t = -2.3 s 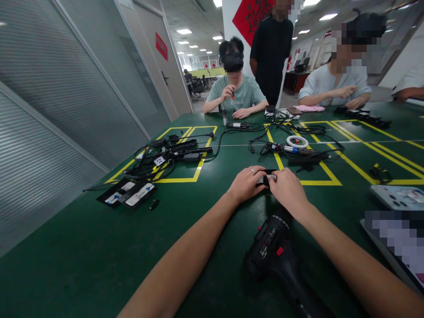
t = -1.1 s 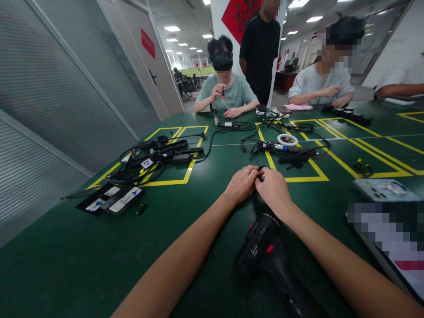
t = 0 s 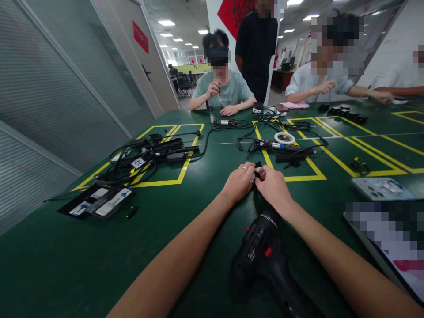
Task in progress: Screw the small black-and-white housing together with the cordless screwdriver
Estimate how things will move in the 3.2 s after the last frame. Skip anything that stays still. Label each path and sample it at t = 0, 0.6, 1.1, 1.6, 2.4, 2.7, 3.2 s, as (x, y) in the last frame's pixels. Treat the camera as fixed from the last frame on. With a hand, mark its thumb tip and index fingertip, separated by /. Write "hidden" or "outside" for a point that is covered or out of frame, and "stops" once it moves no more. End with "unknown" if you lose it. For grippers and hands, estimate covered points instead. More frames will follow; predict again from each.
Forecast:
left hand: (254, 179)/(257, 173) (257, 178)/(257, 170) (256, 175)/(254, 167) (255, 174)/(253, 166) (254, 174)/(253, 166) (254, 174)/(253, 165) (254, 183)/(255, 168)
right hand: (257, 177)/(259, 174) (263, 168)/(260, 173) (262, 165)/(258, 174) (260, 168)/(258, 172) (259, 172)/(256, 171) (261, 170)/(259, 169) (263, 167)/(262, 173)

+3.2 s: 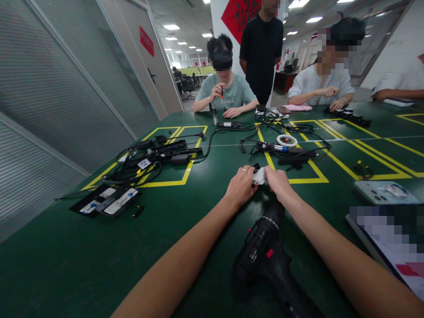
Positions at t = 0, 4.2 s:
small black-and-white housing: (259, 176) (33, 270)
left hand: (256, 185)/(258, 170) (155, 224)/(145, 196)
right hand: (265, 169)/(265, 175) (247, 184)/(244, 184)

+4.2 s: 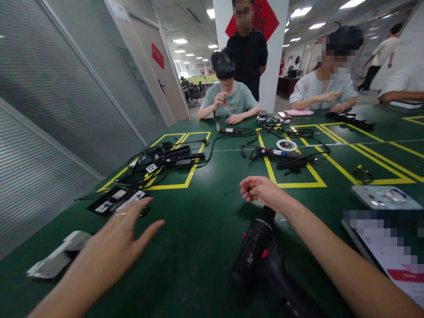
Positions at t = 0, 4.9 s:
right hand: (243, 187)/(240, 187) (237, 191)/(236, 195)

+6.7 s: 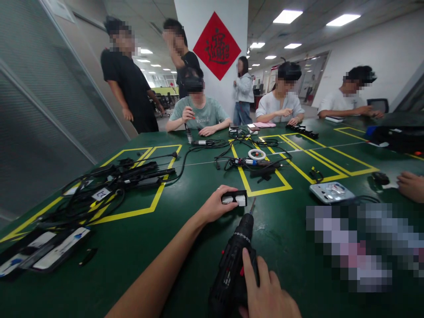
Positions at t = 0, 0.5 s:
black and red cordless screwdriver: (265, 248) (284, 234)

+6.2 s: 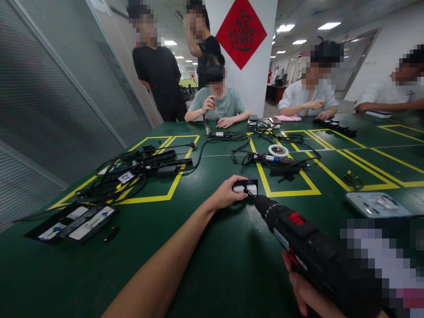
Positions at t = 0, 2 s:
right hand: (282, 271)/(276, 265) (288, 276)/(286, 263)

